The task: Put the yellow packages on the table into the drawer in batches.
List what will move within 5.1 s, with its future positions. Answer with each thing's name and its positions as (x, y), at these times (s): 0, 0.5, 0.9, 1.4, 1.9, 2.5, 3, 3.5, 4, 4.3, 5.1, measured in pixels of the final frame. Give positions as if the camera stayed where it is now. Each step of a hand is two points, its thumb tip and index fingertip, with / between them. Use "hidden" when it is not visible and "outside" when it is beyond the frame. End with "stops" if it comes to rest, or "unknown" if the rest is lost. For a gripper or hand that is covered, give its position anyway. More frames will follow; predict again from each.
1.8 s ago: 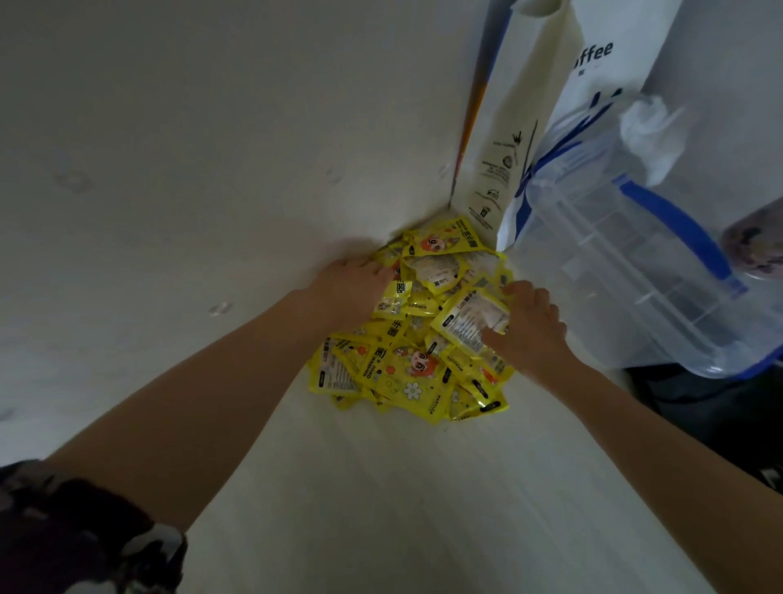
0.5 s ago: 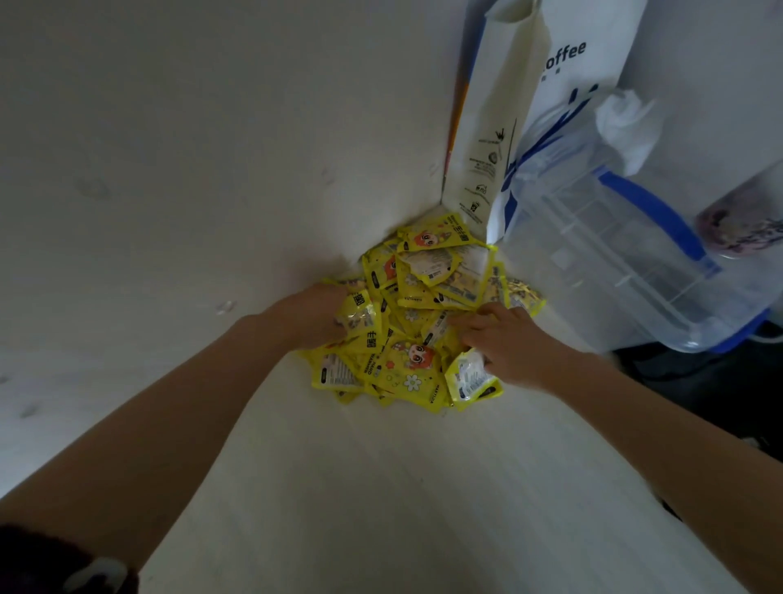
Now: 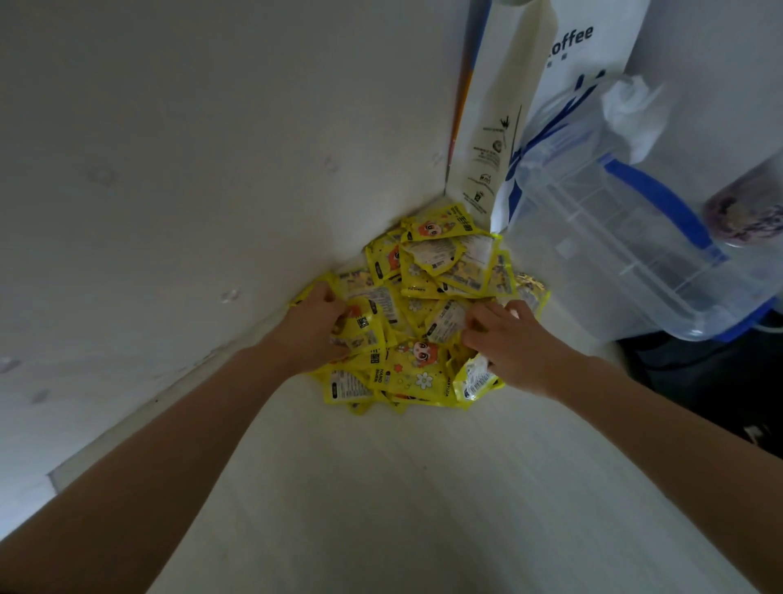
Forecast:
bunch of yellow packets: (358, 331) (352, 341) (340, 388) outside outside outside outside outside outside outside outside
bunch of yellow packets: (472, 371) (457, 377) (478, 401) (499, 573) outside outside hidden hidden outside outside outside
left hand: (351, 349)/(344, 321) (346, 358)/(343, 319) (346, 407)/(324, 381) outside/(344, 593) outside outside unknown
right hand: (513, 389)/(476, 356) (485, 395)/(468, 362) (478, 421)/(485, 378) outside/(516, 561) outside outside unknown

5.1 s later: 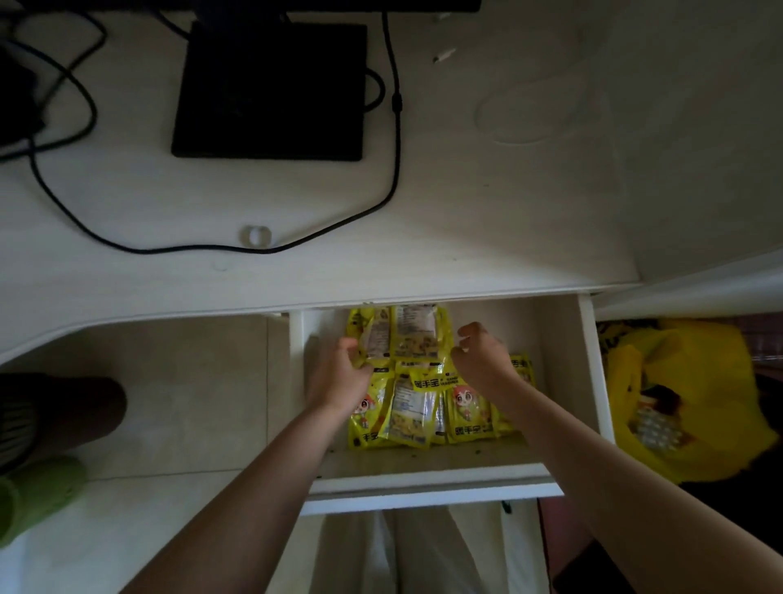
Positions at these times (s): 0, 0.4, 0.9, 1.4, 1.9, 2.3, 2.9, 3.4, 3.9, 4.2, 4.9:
left hand: (365, 363)/(355, 340) (337, 402)/(335, 372) (118, 571)/(118, 530) outside outside outside outside outside outside outside outside
right hand: (459, 348)/(459, 330) (412, 387)/(411, 360) (218, 528)/(222, 496) outside outside outside outside outside outside outside outside

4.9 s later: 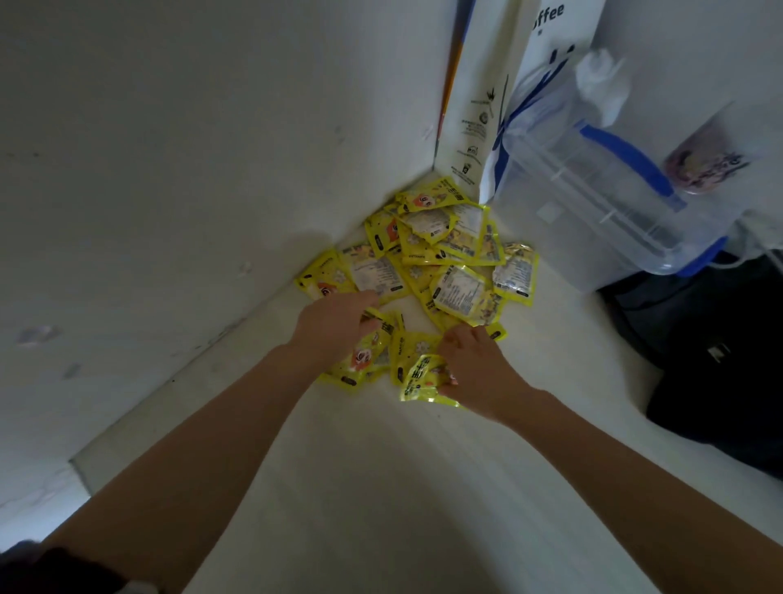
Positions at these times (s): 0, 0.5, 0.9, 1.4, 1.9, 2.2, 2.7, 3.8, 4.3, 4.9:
bunch of yellow packets: (365, 353) (380, 352) (382, 345) (365, 345) (380, 345) (382, 345) (369, 342) outside outside outside
bunch of yellow packets: (428, 375) (421, 377) (425, 377) (448, 383) (451, 287) (439, 295) (452, 312) outside outside outside
left hand: (378, 318)/(375, 310) (380, 365)/(393, 300) (376, 349)/(388, 283) (356, 358)/(356, 323) (368, 345)/(376, 305) (361, 339)/(375, 308) (367, 360)/(358, 305) outside outside outside
right hand: (441, 391)/(445, 360) (437, 409)/(441, 368) (438, 408)/(444, 358) (445, 395)/(450, 357) (447, 303)/(468, 293) (444, 312)/(459, 290) (450, 323)/(464, 303) outside outside outside

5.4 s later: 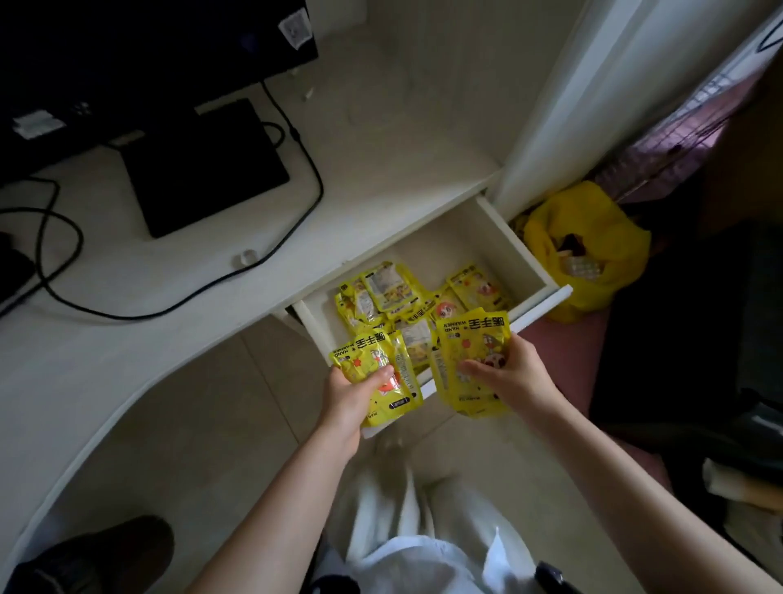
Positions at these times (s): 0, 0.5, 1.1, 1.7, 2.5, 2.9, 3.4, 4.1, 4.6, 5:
bunch of yellow packets: (378, 376) (404, 335) (422, 290) (419, 285) (419, 285) (419, 285) hidden hidden hidden hidden
bunch of yellow packets: (472, 360) (495, 271) (473, 236) (463, 234) (445, 270) hidden hidden hidden hidden hidden
left hand: (394, 367)/(368, 361) (425, 307)/(382, 327) (431, 275)/(392, 285) (407, 308)/(397, 299) (329, 462)/(325, 448) outside outside outside outside outside
right hand: (459, 367)/(466, 345) (478, 295)/(481, 281) (463, 258)/(467, 254) (466, 261)/(463, 252) (357, 405)/(349, 394) (227, 572)/(230, 550) outside outside outside outside

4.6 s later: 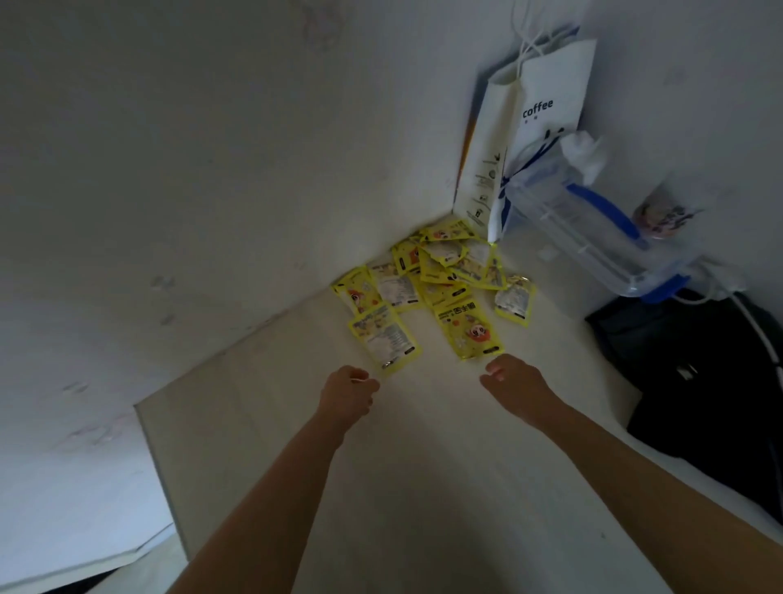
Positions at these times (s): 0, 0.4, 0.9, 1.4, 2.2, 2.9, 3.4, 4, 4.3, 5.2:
bunch of yellow packets: (384, 339) (384, 338) (390, 346) (364, 298) (371, 299) (343, 310) (357, 298) (363, 289) (373, 282) (361, 315)
bunch of yellow packets: (469, 331) (467, 329) (464, 336) (530, 306) (513, 296) (522, 302) (475, 240) (466, 225) (465, 227) (489, 290)
left hand: (377, 386)/(368, 382) (382, 335)/(362, 341) (395, 339)/(367, 335) (368, 291)/(361, 297) (376, 293)/(357, 290) (344, 306)/(316, 298) (358, 295)/(351, 293) (367, 285)/(358, 285) (372, 278)/(364, 277) (367, 313)/(355, 309)
right hand: (484, 376)/(490, 371) (467, 328)/(497, 329) (453, 345)/(481, 321) (509, 308)/(515, 312) (498, 297)/(536, 297) (501, 305)/(516, 305) (461, 249)/(461, 243) (448, 224)/(463, 227) (447, 229)/(460, 228) (482, 294)/(487, 284)

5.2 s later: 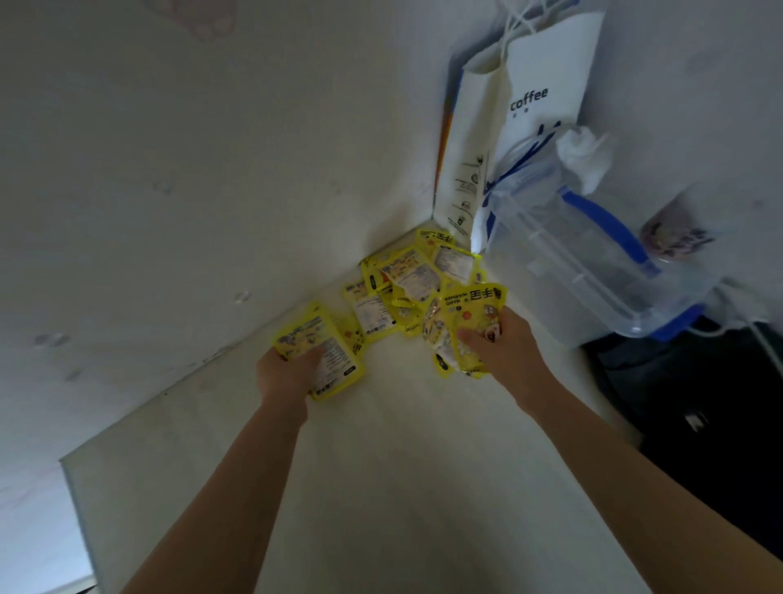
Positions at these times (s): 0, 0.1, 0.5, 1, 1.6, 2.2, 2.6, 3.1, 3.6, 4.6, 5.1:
bunch of yellow packets: (318, 353) (313, 371) (326, 467) outside outside outside outside outside outside outside hidden
bunch of yellow packets: (466, 327) (471, 350) (510, 486) outside outside hidden hidden outside outside outside hidden
left hand: (327, 348)/(314, 343) (322, 366)/(309, 362) (335, 472)/(327, 454) outside outside outside outside outside outside outside outside
right hand: (458, 331)/(464, 316) (467, 357)/(472, 341) (509, 500)/(516, 478) outside outside unknown

